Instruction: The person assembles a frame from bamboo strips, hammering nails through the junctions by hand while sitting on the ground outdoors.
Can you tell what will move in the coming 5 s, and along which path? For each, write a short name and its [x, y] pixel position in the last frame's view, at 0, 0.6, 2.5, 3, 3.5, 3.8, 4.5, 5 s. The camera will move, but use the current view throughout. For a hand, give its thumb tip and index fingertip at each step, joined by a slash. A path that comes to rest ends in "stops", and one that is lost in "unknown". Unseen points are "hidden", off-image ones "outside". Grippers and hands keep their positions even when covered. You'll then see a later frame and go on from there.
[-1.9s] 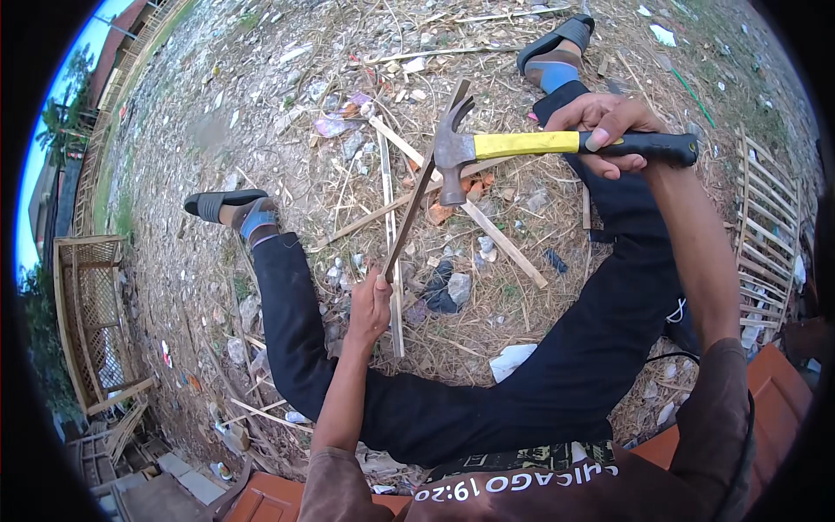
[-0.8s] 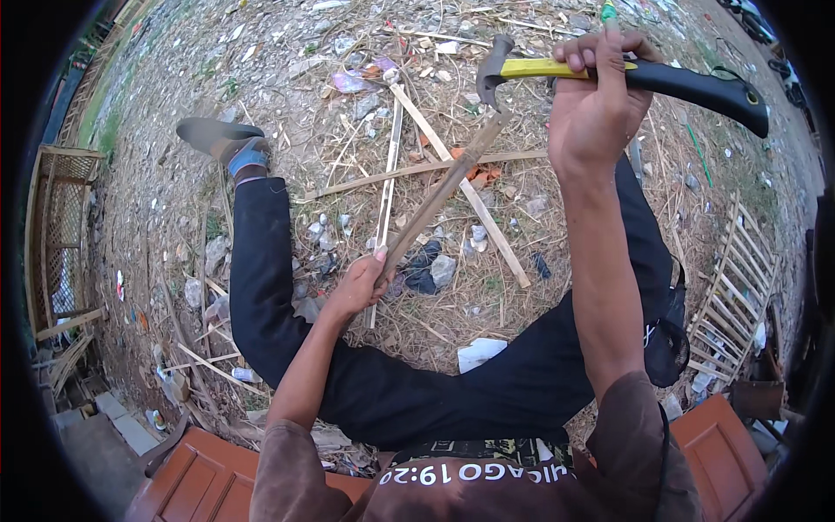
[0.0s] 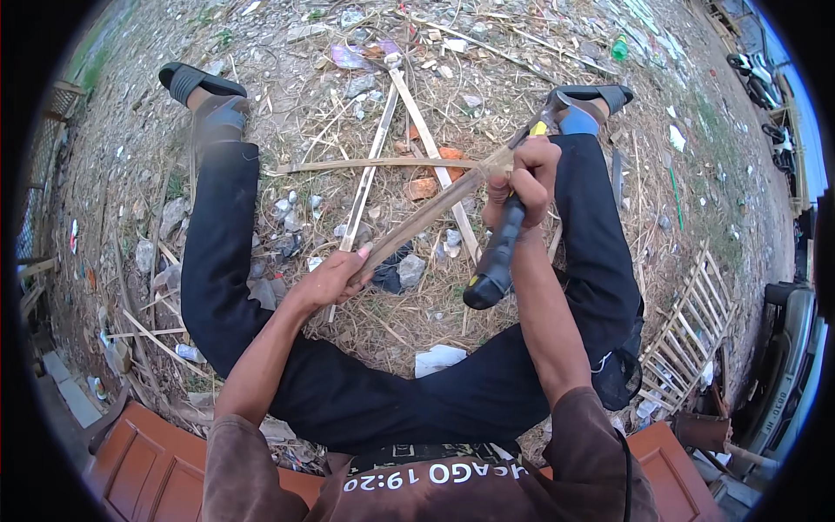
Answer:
claw hammer with yellow and black handle: [522, 183] [515, 196] [528, 226] [536, 232] [559, 217] [567, 215] [530, 217] [573, 181]
right hand: [485, 167]/[509, 172] [486, 186]/[497, 178] [485, 241]/[495, 234] [495, 230]/[517, 233] [520, 215]/[543, 219] [528, 208]/[551, 212] [489, 201]/[511, 211] [566, 158]/[569, 182]

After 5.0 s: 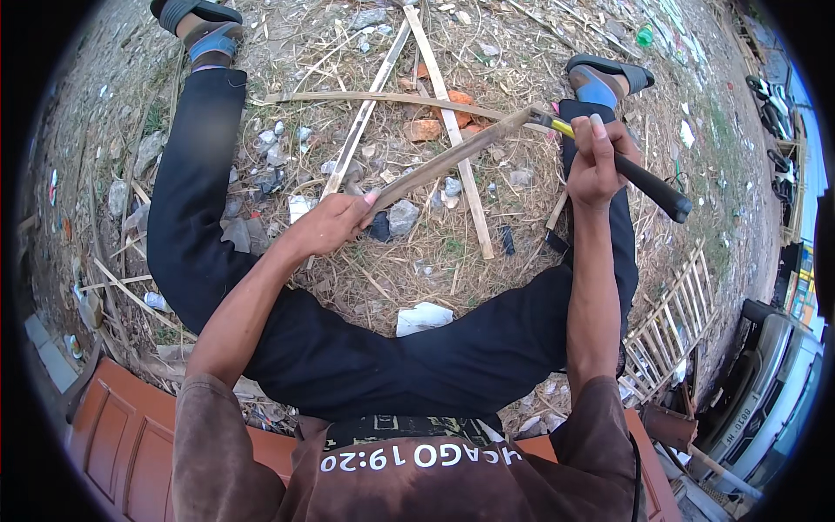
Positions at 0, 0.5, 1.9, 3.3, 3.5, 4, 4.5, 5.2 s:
claw hammer with yellow and black handle: [600, 147] [605, 132] [615, 131] [644, 117] [649, 121] [617, 103] [593, 134] [614, 131]
single brown bamboo strip: [441, 163] [439, 159] [443, 161] [455, 174] [403, 93] [141, 58] [107, 209] [133, 208]
left hand: [374, 190]/[355, 232] [375, 190]/[352, 228] [373, 193]/[349, 231] [380, 206]/[356, 240] [334, 149]/[333, 188] outside [108, 227]/[100, 228] [378, 136]/[363, 100]
right hand: [596, 122]/[595, 147] [624, 104]/[618, 130] [634, 110]/[626, 133] [672, 97]/[669, 110] [679, 101]/[674, 114] [589, 79]/[596, 90] [582, 137]/[589, 124] [589, 118]/[598, 131]

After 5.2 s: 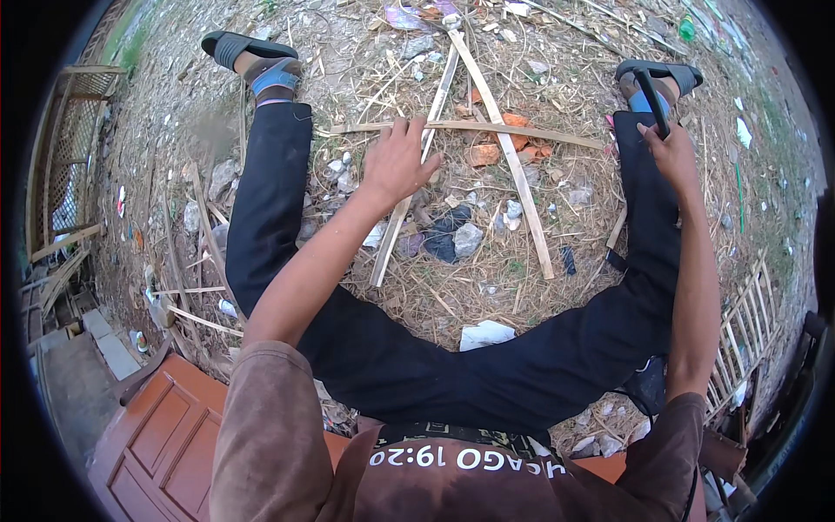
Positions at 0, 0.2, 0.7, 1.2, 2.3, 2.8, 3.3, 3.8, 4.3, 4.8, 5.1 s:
claw hammer with yellow and black handle: [667, 138] [674, 147] [674, 144] [569, 139] [606, 176] [596, 202] [618, 224] [616, 231] [609, 267] [600, 281] [580, 295]
A-shaped frame of bamboo strips: [467, 125] [466, 126] [443, 43] [445, 51] [460, 56] [476, 63] [482, 86] stops
left hand: [439, 162]/[421, 128] [428, 174]/[408, 154] [399, 91]/[384, 78] [431, 101]/[415, 79] [502, 143]/[497, 120] [516, 151]/[512, 145] [521, 155]/[514, 151] stops
right hand: [641, 127]/[652, 140] [644, 128]/[654, 145] [642, 118]/[651, 135] [535, 124]/[539, 132] [570, 132]/[572, 140] [580, 155]/[566, 174] [626, 180]/[615, 202] [626, 194]/[615, 216] [616, 274]/[612, 269] [676, 317]/[609, 290] [585, 316]/[573, 313]

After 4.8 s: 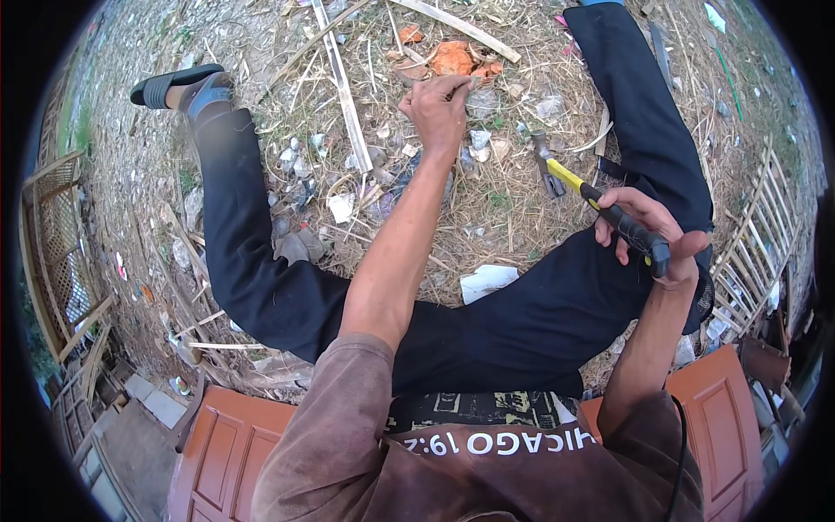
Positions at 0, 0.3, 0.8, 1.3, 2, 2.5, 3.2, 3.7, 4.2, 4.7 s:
claw hammer with yellow and black handle: [590, 196] [572, 216] [531, 148] [525, 141] [519, 145] [527, 140] [527, 142] [527, 141] [531, 139] [519, 142]
left hand: [472, 85]/[467, 82] [474, 84]/[467, 80] [474, 85]/[471, 81] [473, 85]/[470, 81] [465, 83]/[462, 76] [461, 84]/[456, 82] [463, 83]/[450, 71] [459, 82]/[447, 71] [465, 84]/[453, 70] [468, 81]/[453, 63]
right hand: [692, 225]/[605, 204] [583, 240]/[570, 239] [529, 187]/[541, 149] [528, 186]/[536, 145] [527, 188]/[530, 146] [529, 185]/[539, 145] [528, 185]/[538, 148] [526, 183]/[538, 149] [528, 182]/[544, 149] [526, 182]/[531, 141]

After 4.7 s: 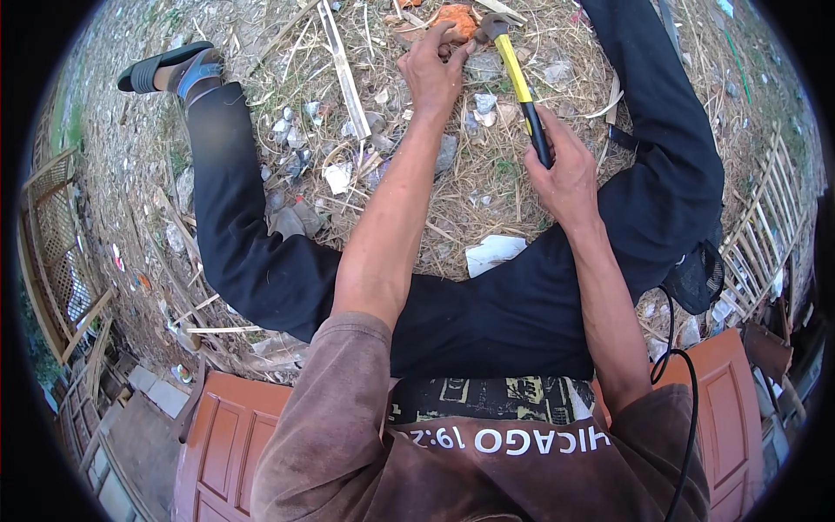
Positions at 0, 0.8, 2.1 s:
left hand: [471, 46]/[454, 27] [469, 51]/[464, 43] [473, 54]/[467, 47]

